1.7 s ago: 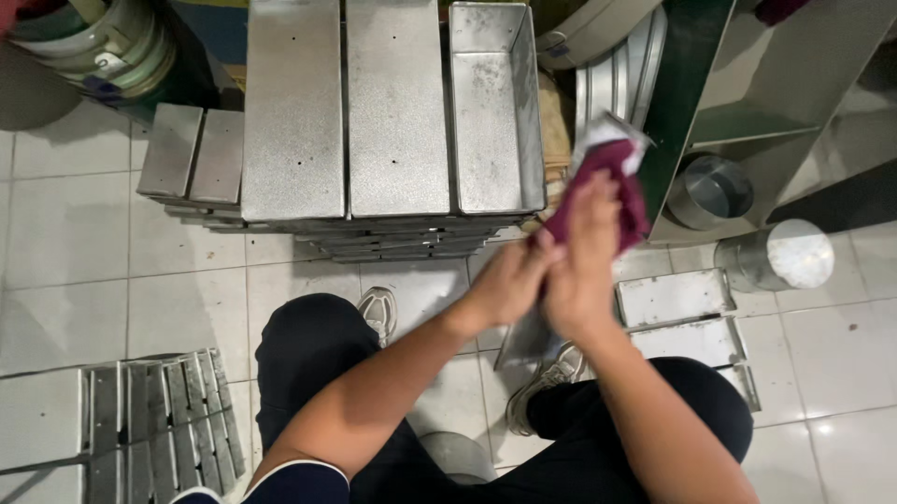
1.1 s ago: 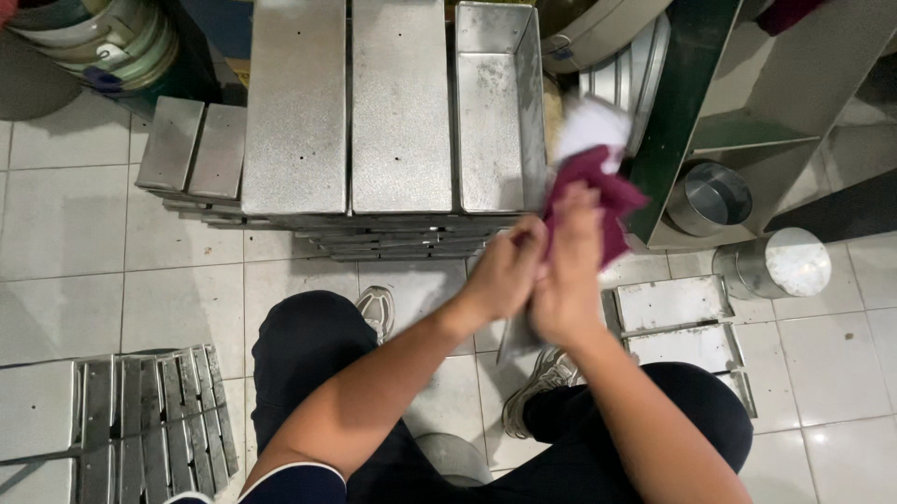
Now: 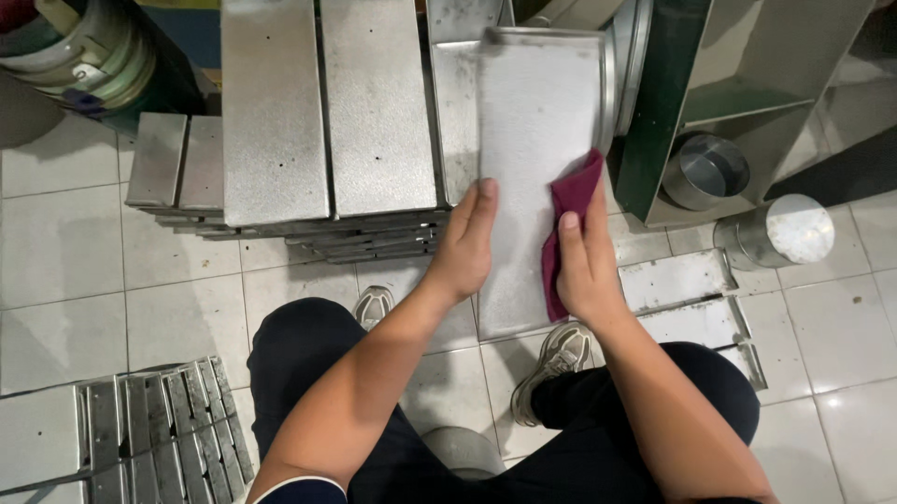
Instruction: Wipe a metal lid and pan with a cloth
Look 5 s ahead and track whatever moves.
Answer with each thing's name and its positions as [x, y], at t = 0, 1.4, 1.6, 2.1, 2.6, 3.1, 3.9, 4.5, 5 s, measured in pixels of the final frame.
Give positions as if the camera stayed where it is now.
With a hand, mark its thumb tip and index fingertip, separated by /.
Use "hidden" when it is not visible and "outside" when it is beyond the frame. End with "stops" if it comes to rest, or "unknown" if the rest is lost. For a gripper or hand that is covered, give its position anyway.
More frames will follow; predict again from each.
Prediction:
maroon cloth: [569, 217] [559, 212] [546, 209] [571, 200] [577, 191] [543, 215] [540, 216] [565, 206] [525, 223]
flat metal lid: [540, 182] [553, 231] [546, 220] [557, 228] [564, 233] [538, 196] [547, 208] [568, 249] [498, 159]
left hand: [485, 189]/[519, 192] [515, 233]/[535, 286] [512, 229]/[527, 258] [548, 242]/[566, 235] [567, 257]/[565, 247] [519, 219]/[528, 207] [525, 229]/[536, 230] [555, 241]/[559, 282] [436, 198]/[464, 189]
right hand: [570, 221]/[597, 169] [521, 251]/[537, 188] [523, 249]/[544, 179] [557, 223]/[587, 160] [564, 219]/[590, 159] [540, 235]/[566, 168] [512, 264]/[545, 189] [538, 246]/[552, 179] [481, 296]/[495, 222]

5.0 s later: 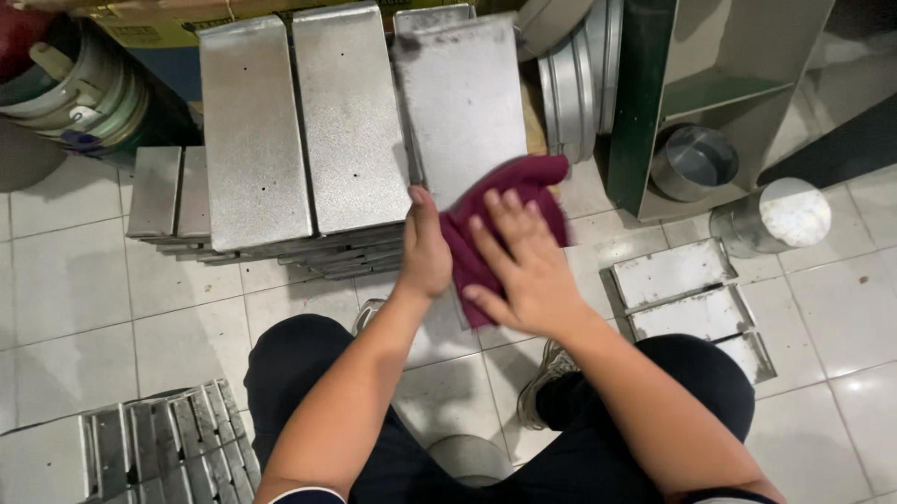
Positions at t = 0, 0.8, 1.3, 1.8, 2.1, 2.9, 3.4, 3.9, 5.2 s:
maroon cloth: [500, 228] [559, 200] [511, 240] [517, 336] [495, 446] [534, 448] [528, 428] [502, 362] [487, 230]
flat metal lid: [474, 168] [538, 256] [426, 160] [408, 240] [433, 329] [481, 356] [468, 332] [447, 264] [414, 138]
left hand: [415, 210]/[445, 198] [530, 254]/[533, 293] [389, 182]/[405, 164] [346, 236]/[365, 193] [380, 281]/[391, 249] [403, 243]/[405, 202] [415, 235]/[403, 178] stops
right hand: [463, 302]/[471, 229] [537, 229]/[561, 164] [522, 239]/[532, 179] [549, 308]/[525, 298] [486, 414]/[484, 388] [547, 414]/[537, 387] [539, 394]/[532, 368] [516, 327]/[533, 282] [468, 229]/[491, 194]

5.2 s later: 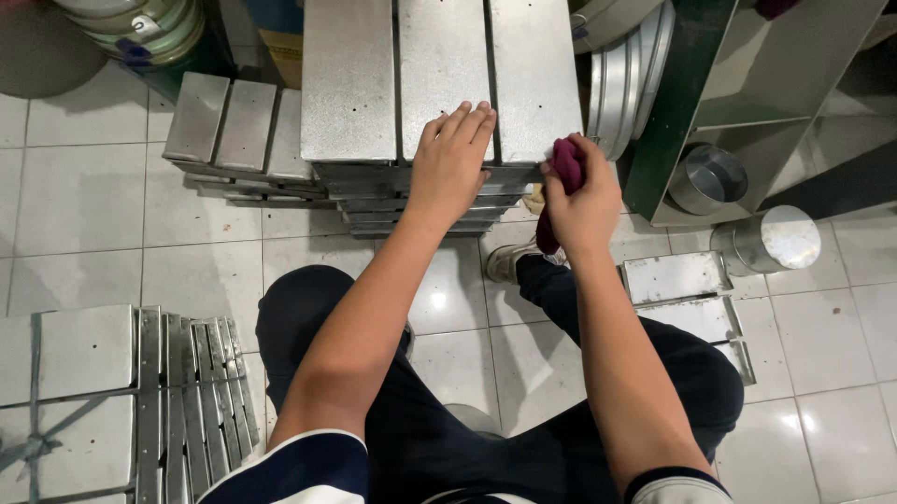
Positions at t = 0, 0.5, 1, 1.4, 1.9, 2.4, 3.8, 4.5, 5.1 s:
maroon cloth: [562, 179] [581, 244] [640, 219] [643, 98] [694, 113] [559, 118] [587, 64] [673, 145] [478, 129]
flat metal lid: [535, 70] [534, 67] [540, 77] [539, 73] [561, 73] [599, 70] [628, 150] [616, 157] [617, 161]
three-compartment metal loaf pan: [443, 70] [443, 70] [447, 76] [455, 88] [471, 114] [484, 107] [515, 144] [528, 160] [523, 164]
left hand: [484, 183]/[494, 125] [395, 78]/[373, 45] [343, 108]/[320, 121] [373, 163]/[322, 169] [419, 206]/[353, 197] [432, 153]/[359, 127] [413, 184]/[382, 142] [422, 193]/[382, 165] [416, 185]/[388, 158]
right hand: [543, 177]/[574, 144] [627, 260]/[641, 260] [703, 213]/[701, 204] [742, 83]/[691, 69] [748, 103]/[726, 73] [524, 178]/[550, 119] [592, 84]/[590, 63] [755, 119]/[729, 122] [431, 206]/[411, 147]

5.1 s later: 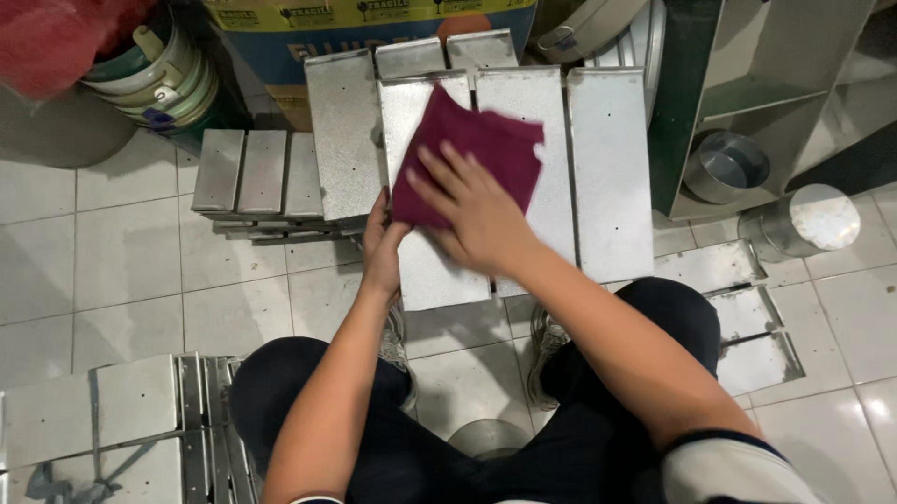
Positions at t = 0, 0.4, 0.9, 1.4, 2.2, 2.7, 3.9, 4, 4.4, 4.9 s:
maroon cloth: [469, 161] [456, 120] [509, 210] [530, 180] [661, 175] [679, 185] [578, 174] [601, 161] [591, 67] [532, 61]
flat metal lid: [611, 175] [611, 176] [607, 178] [611, 171] [599, 171] [677, 122] [630, 131] [631, 127] [631, 120] [631, 111]
three-compartment metal loaf pan: [521, 185] [523, 185] [524, 181] [520, 179] [521, 179] [553, 138] [468, 134] [466, 130] [463, 130] [469, 114]
left hand: [417, 220]/[390, 194] [420, 223]/[393, 188] [427, 218]/[393, 184] [414, 211]/[387, 191] [408, 203]/[387, 188] [419, 222]/[368, 151] [259, 156]/[324, 142] [262, 156]/[323, 145] [318, 186]/[308, 165] [364, 203]/[314, 144]
right hand: [433, 239]/[408, 186] [415, 187]/[383, 130] [473, 288]/[459, 227] [487, 251]/[475, 195] [615, 168]/[640, 135] [741, 136]/[717, 139] [587, 130]/[565, 135] [681, 118]/[632, 100] [559, 141]/[543, 74] [542, 134]/[530, 140]

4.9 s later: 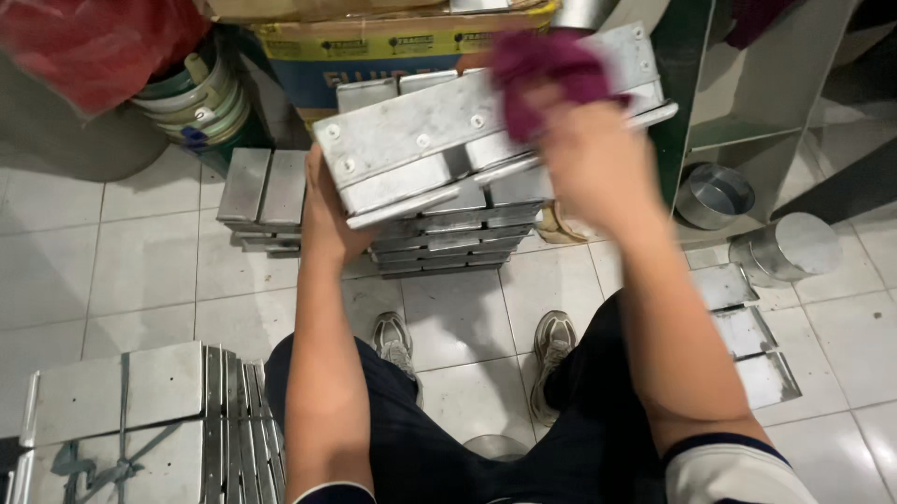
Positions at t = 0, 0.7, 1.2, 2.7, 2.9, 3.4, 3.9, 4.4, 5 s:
maroon cloth: [547, 81] [487, 146] [766, 100] [706, 60] [663, 63] [556, 59] [585, 117] [578, 152] [581, 143]
flat metal lid: [628, 125] [627, 120] [630, 121] [554, 149] [480, 185] hidden hidden hidden hidden
three-compartment metal loaf pan: [491, 126] [487, 125] [492, 124] [470, 127] [458, 117] [405, 108] [480, 121] [484, 149] [504, 131]
left hand: [397, 200]/[357, 147] [388, 211]/[327, 135] [395, 214]/[335, 145] [358, 224]/[370, 217] [408, 229]/[395, 230] [417, 216]/[419, 212] [442, 224]/[445, 226] [477, 289]/[472, 277] [435, 290]/[309, 167]
right hand: [555, 139]/[543, 147] [513, 208]/[480, 171] [868, 100]/[834, 63] [699, 103]/[673, 72] [653, 104]/[665, 38] [515, 121]/[503, 64] [520, 157]/[535, 146] [515, 222]/[505, 200] [517, 200]/[508, 190]

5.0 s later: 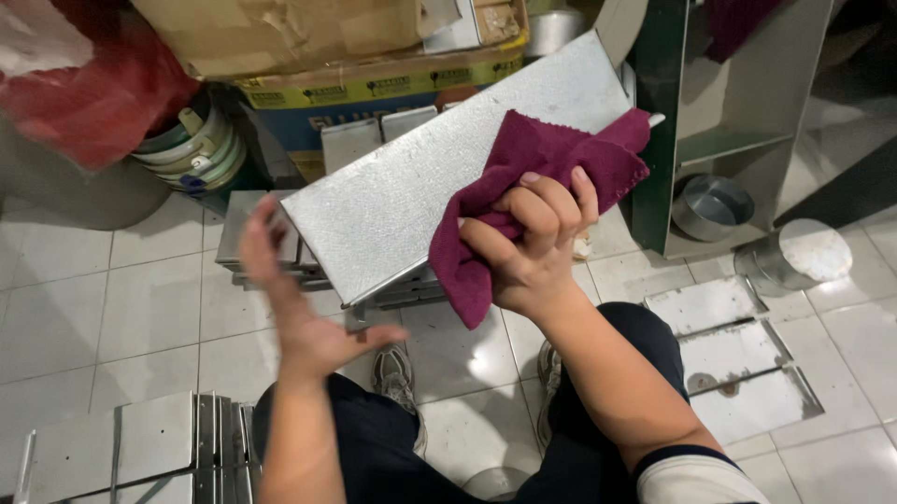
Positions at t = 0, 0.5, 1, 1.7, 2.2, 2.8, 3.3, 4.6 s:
maroon cloth: [533, 182] [604, 87] [484, 116] [573, 193] [541, 212] [578, 209] [620, 195] [616, 118]
three-compartment metal loaf pan: [455, 175] [442, 174] [455, 180] [422, 191] [362, 160] [457, 142] [485, 171] [448, 154]
left hand: [399, 336]/[263, 225] [406, 292]/[288, 216] [402, 297]/[282, 222] [348, 279]/[284, 240] [247, 290]/[226, 244] [318, 235]/[286, 205] [354, 241]/[324, 224] [368, 236]/[283, 175]
right hand: [475, 241]/[466, 232] [577, 156]/[569, 98] [478, 199]/[425, 156] [603, 150]/[583, 148] [571, 182]/[544, 183] [635, 161]/[611, 141] [677, 129]/[639, 118] [618, 141]/[611, 101]

